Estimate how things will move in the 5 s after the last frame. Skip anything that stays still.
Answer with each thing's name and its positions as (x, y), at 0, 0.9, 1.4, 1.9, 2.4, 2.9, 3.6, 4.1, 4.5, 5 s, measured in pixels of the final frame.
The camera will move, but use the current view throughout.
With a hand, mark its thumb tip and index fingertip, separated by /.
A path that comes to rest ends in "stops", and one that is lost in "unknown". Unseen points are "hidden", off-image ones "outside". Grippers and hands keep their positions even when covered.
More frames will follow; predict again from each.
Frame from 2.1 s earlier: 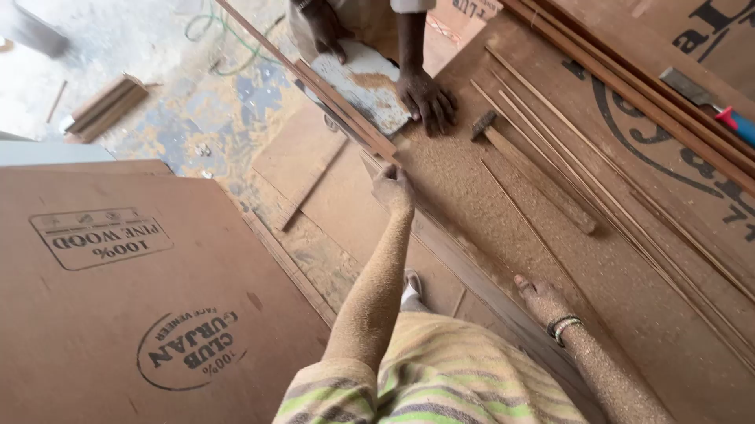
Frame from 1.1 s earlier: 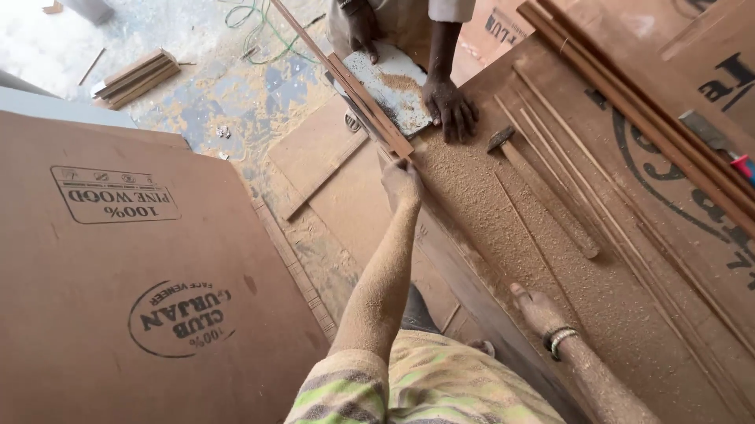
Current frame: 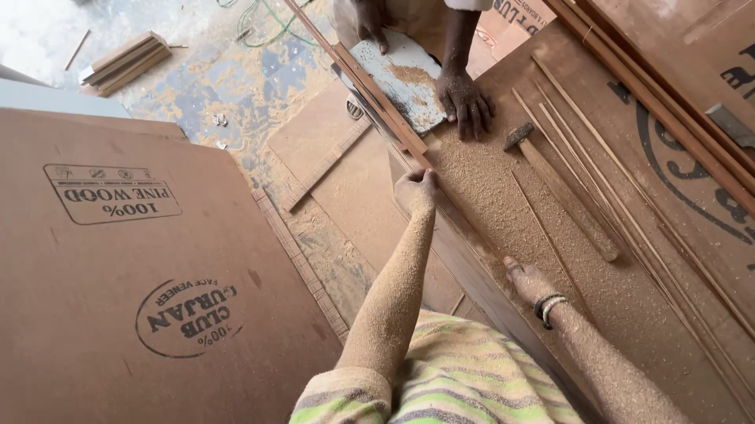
long thin wooden strip: (382, 115) (367, 113) (372, 109) (384, 112) (390, 121) (391, 126) stops
right hand: (507, 257)/(511, 286) (502, 250)/(508, 278) (500, 257)/(506, 279) (510, 251)/(515, 281) (509, 260)/(514, 286) (505, 259)/(514, 283) (515, 259)/(520, 284) (506, 256)/(516, 282) (506, 256)/(517, 274) (517, 264)/(524, 293)

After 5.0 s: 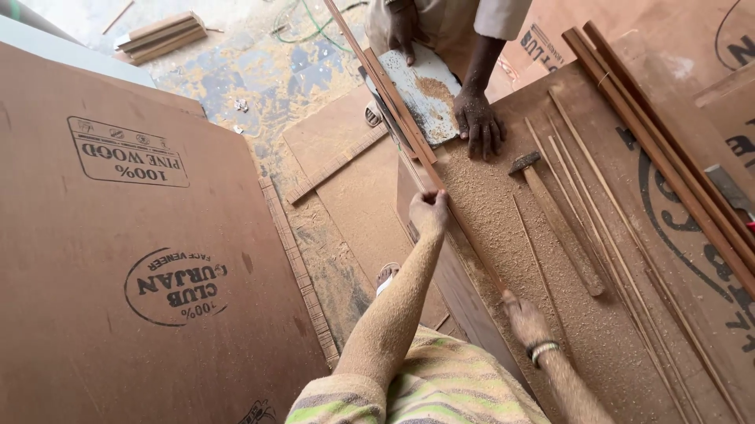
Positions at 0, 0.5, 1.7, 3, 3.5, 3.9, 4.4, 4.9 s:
long thin wooden strip: (410, 139) (445, 175) (628, 412) (465, 284) (462, 270) (454, 247) stops
left hand: (443, 191)/(438, 194) (478, 242)/(474, 242) outside (461, 250)/(465, 253) (457, 240)/(459, 244) (451, 224)/(453, 230) (441, 202)/(441, 207) (434, 185)/(431, 197)
right hand: (508, 291)/(510, 321) (543, 359)/(542, 383) unknown

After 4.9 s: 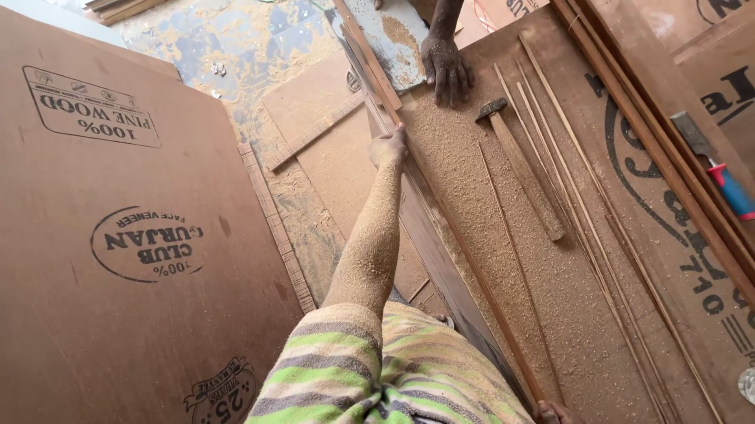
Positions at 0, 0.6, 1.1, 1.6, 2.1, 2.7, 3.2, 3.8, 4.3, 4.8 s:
long thin wooden strip: (427, 188) (429, 185) (415, 152) (404, 131) (386, 98) (379, 77) (379, 51) (344, 206) (419, 309) (688, 409)
thin reddish-brown wooden strip: hidden hidden hidden hidden hidden hidden hidden (448, 146) (697, 336) outside
left hand: (403, 126)/(401, 140) (417, 154)/(416, 154) (410, 132)/(409, 133) (413, 145)/(413, 142) (397, 117)/(398, 113) (403, 119)/(404, 116) (424, 118)/(430, 126) (352, 212)/(363, 207) (436, 320)/(448, 323) (694, 368)/(692, 371)
right hand: (536, 389)/(534, 400) (523, 366)/(522, 386) (513, 332)/(510, 353) (502, 304)/(498, 325) (479, 263)/(477, 285) (466, 222)/(465, 244) (468, 205)/(461, 216) (551, 308)/(540, 307) unknown

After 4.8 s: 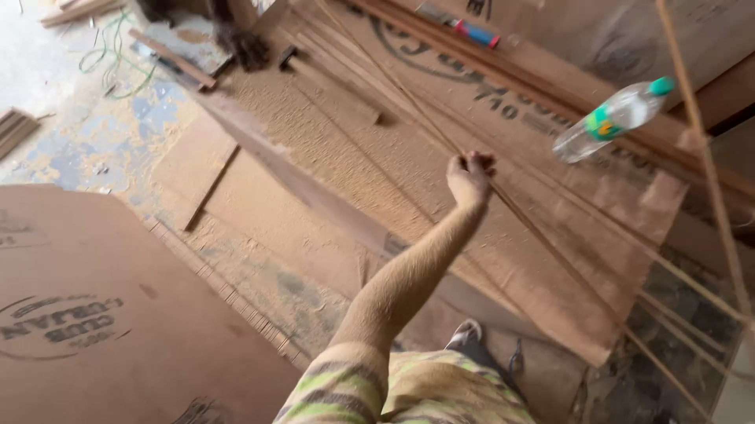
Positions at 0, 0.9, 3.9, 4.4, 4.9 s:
long thin wooden strip: (490, 185) (511, 237) (328, 199) (340, 192) (347, 189)
thin reddish-brown wooden strip: (708, 159) (221, 32) stops
left hand: (468, 153)/(474, 158) (481, 206)/(481, 201) (231, 129)/(225, 128) (223, 125)/(223, 124) (215, 131)/(213, 132)
right hand: (718, 381)/(730, 388) (660, 391)/(669, 386) unknown

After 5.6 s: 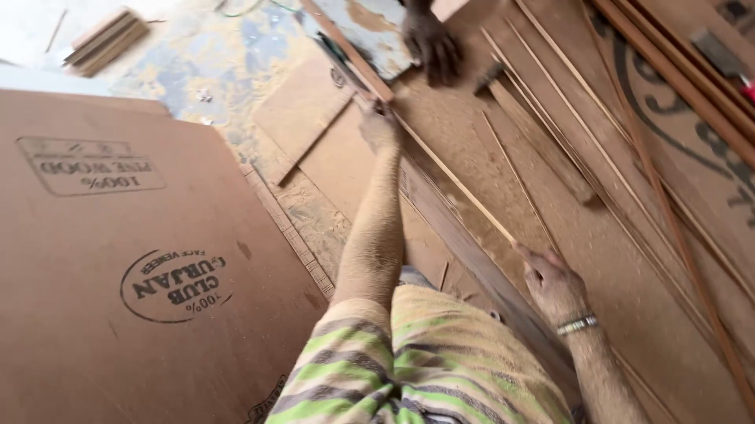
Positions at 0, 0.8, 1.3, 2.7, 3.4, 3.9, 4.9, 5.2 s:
long thin wooden strip: (501, 230) (498, 230) (496, 230) (483, 198) stops
left hand: (384, 101)/(383, 97) (392, 108)/(389, 103) (389, 106)/(395, 106) (393, 103)/(395, 99) (423, 125)/(436, 134) (409, 114)/(418, 121) (420, 119)/(430, 121) (427, 131)/(439, 131)
right hand: (528, 270)/(518, 241) (525, 270)/(516, 244) (520, 264)/(509, 243) (479, 199)/(469, 183) (449, 165)/(437, 150) (548, 291)/(541, 258) (537, 260)/(527, 240) (514, 232)/(506, 216)

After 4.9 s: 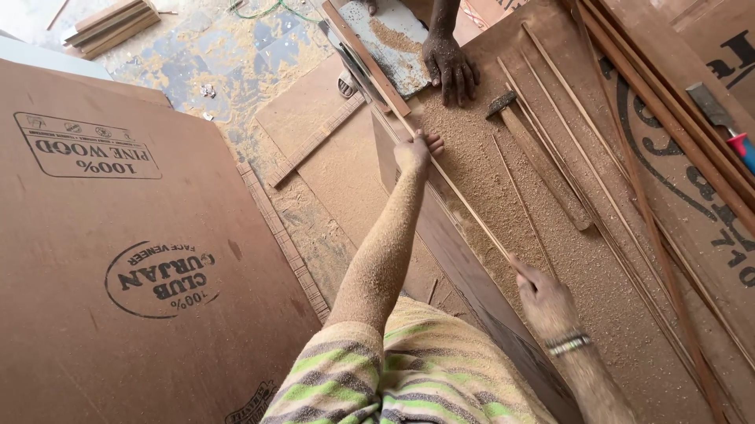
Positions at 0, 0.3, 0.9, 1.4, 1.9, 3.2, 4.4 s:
long thin wooden strip: (472, 212) (471, 210) (463, 196) (456, 184) (449, 178) (436, 164) (429, 157)
left hand: (420, 129)/(429, 132) (425, 141)/(437, 143) (425, 136)/(437, 140) (418, 122)/(429, 126) (413, 122)/(423, 126) (416, 129)/(428, 129) (426, 146)/(438, 147)
right hand: (523, 278)/(515, 258) (503, 249)/(496, 233) (497, 245)/(490, 223) (550, 316)/(544, 287) (537, 290)/(529, 270) (510, 267)/(500, 248) (499, 252)/(489, 232)

